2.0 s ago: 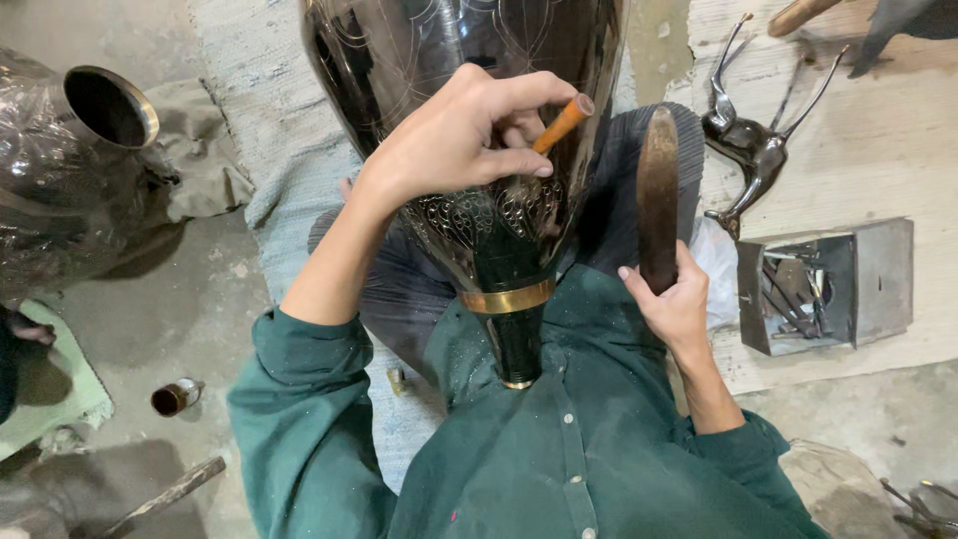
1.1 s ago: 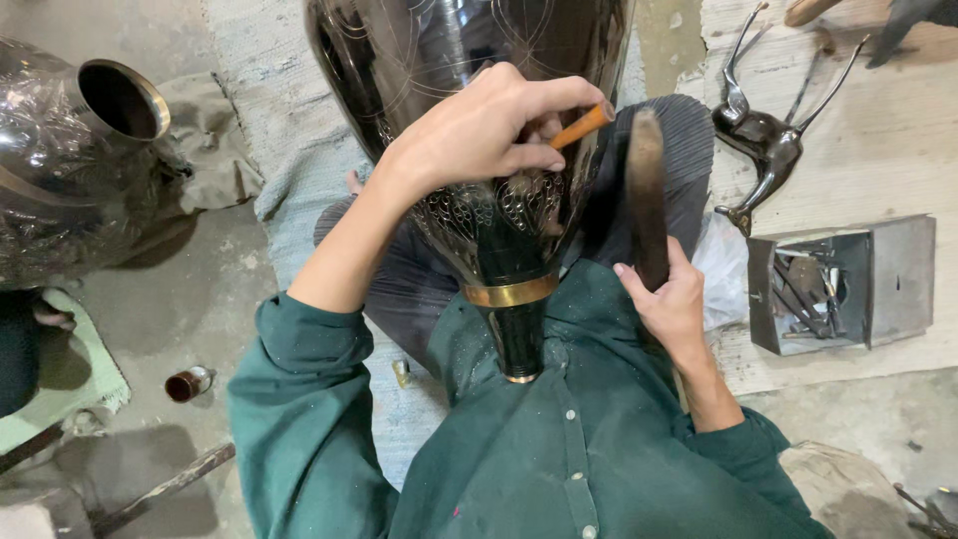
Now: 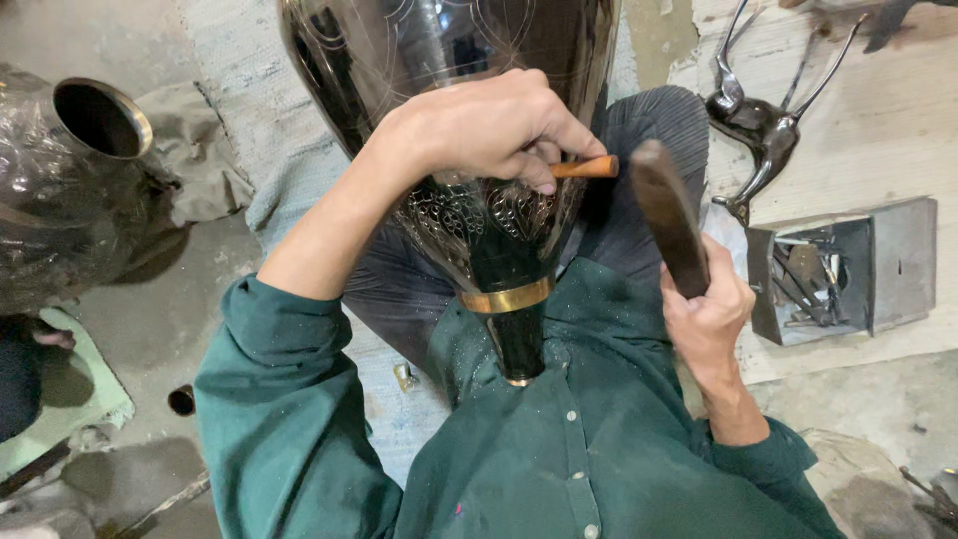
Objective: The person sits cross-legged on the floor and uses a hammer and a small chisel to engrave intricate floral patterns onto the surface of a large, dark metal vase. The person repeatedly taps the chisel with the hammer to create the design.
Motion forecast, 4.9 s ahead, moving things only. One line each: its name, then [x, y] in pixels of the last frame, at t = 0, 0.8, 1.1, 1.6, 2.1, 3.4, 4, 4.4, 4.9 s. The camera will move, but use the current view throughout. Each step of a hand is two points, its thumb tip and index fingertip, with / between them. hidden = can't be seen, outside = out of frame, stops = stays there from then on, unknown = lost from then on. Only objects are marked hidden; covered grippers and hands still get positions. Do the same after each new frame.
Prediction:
small orange-handled chisel: [581, 168] [544, 118] [544, 130] [545, 135] [535, 141] [581, 157] [534, 115] [565, 126] [556, 121]
flat dark wooden mallet stick: [678, 240] [674, 169] [754, 107] [774, 102] [687, 145] [691, 212] [665, 187] [749, 164] [692, 168]
left hand: [549, 187]/[608, 151] [543, 149]/[559, 89] [545, 164]/[558, 108] [543, 166]/[558, 114] [544, 168]/[550, 118] [567, 179]/[603, 140] [535, 147]/[547, 85] [550, 154]/[577, 105] [548, 156]/[567, 100]
right hand: [663, 264]/[692, 235] [691, 212]/[706, 162] [743, 160]/[766, 98] [743, 161]/[770, 97] [749, 180]/[746, 111] [694, 237]/[719, 204] [691, 238]/[697, 185] [685, 220]/[717, 182] [709, 210]/[732, 172]

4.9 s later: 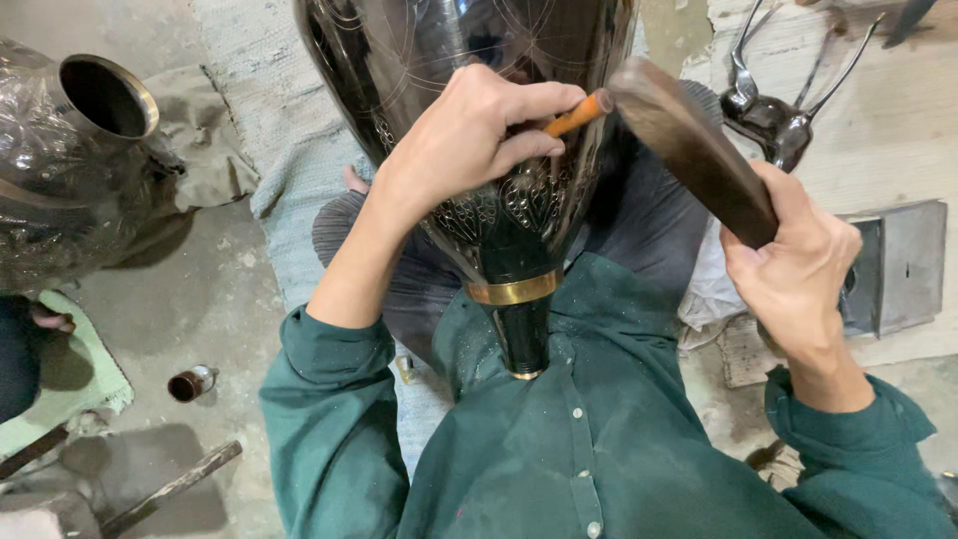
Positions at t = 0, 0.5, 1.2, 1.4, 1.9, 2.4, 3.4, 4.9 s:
small orange-handled chisel: [575, 117] [574, 126] [528, 122] [498, 137] [523, 135] [507, 141] [442, 141] [516, 133]
flat dark wooden mallet stick: [708, 168] [720, 176] [680, 95] [664, 104] [683, 135] [685, 110] [704, 120] [702, 97]
left hand: [565, 152]/[588, 96] [562, 148]/[584, 103] [538, 142]/[526, 104] [525, 142]/[504, 125] [537, 155]/[524, 112] [527, 154]/[510, 146] [479, 139]/[456, 115] [535, 149]/[523, 108]
right hand: [723, 211]/[749, 173] [718, 199]/[736, 152] [763, 135]/[729, 51] [764, 140]/[735, 65] [734, 166]/[719, 111] [780, 140]/[761, 70] [748, 177]/[764, 117] [766, 141]/[766, 78]

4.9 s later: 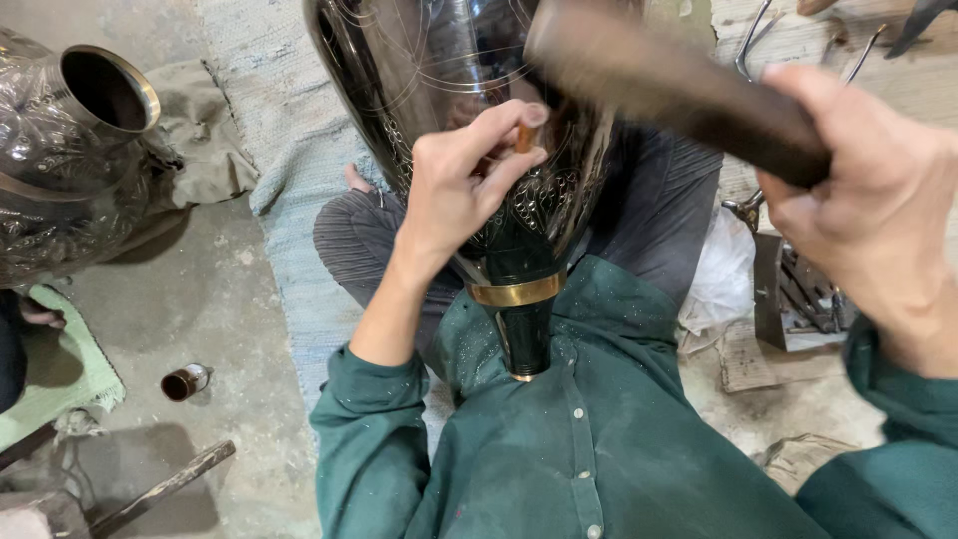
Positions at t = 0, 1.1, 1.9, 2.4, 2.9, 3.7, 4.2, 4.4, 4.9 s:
small orange-handled chisel: [527, 135] [571, 136] [596, 170] [602, 198] [597, 195] [500, 143] [474, 164] [463, 173] [437, 193]
flat dark wooden mallet stick: [711, 108] [777, 147] [689, 231] [698, 274] [696, 275] [660, 167] [623, 134] [551, 147] [545, 124]
left hand: [544, 151]/[535, 110] [570, 164]/[592, 106] [573, 191]/[614, 159] [576, 202]/[624, 179] [568, 209]/[615, 183] [509, 166]/[502, 121] [491, 168]/[473, 142] [471, 181]/[444, 164] [466, 180]/[441, 183]
right hand: [770, 153]/[776, 92] [716, 199]/[751, 162] [683, 261]/[719, 231] [658, 258]/[687, 246] [657, 266]/[685, 240] [671, 214]/[697, 146] [779, 129]/[698, 78] [720, 113]/[613, 82] [664, 85]/[583, 50]

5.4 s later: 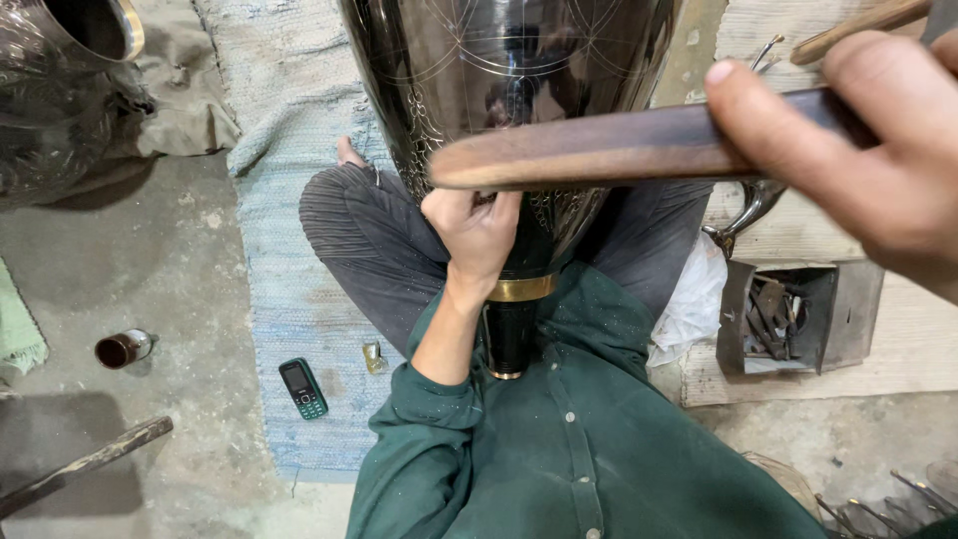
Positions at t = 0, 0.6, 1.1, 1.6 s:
small orange-handled chisel: [528, 158] [590, 139] [387, 116] [364, 178]
flat dark wooden mallet stick: [674, 144] [755, 167] [719, 237] [604, 302]
left hand: [517, 164]/[502, 159] [587, 169]/[607, 113] [418, 112]/[401, 102] [375, 177]/[373, 170]
right hand: [804, 109]/[728, 69] [814, 209]/[838, 149] [676, 256]/[728, 229] [605, 242]/[626, 201]

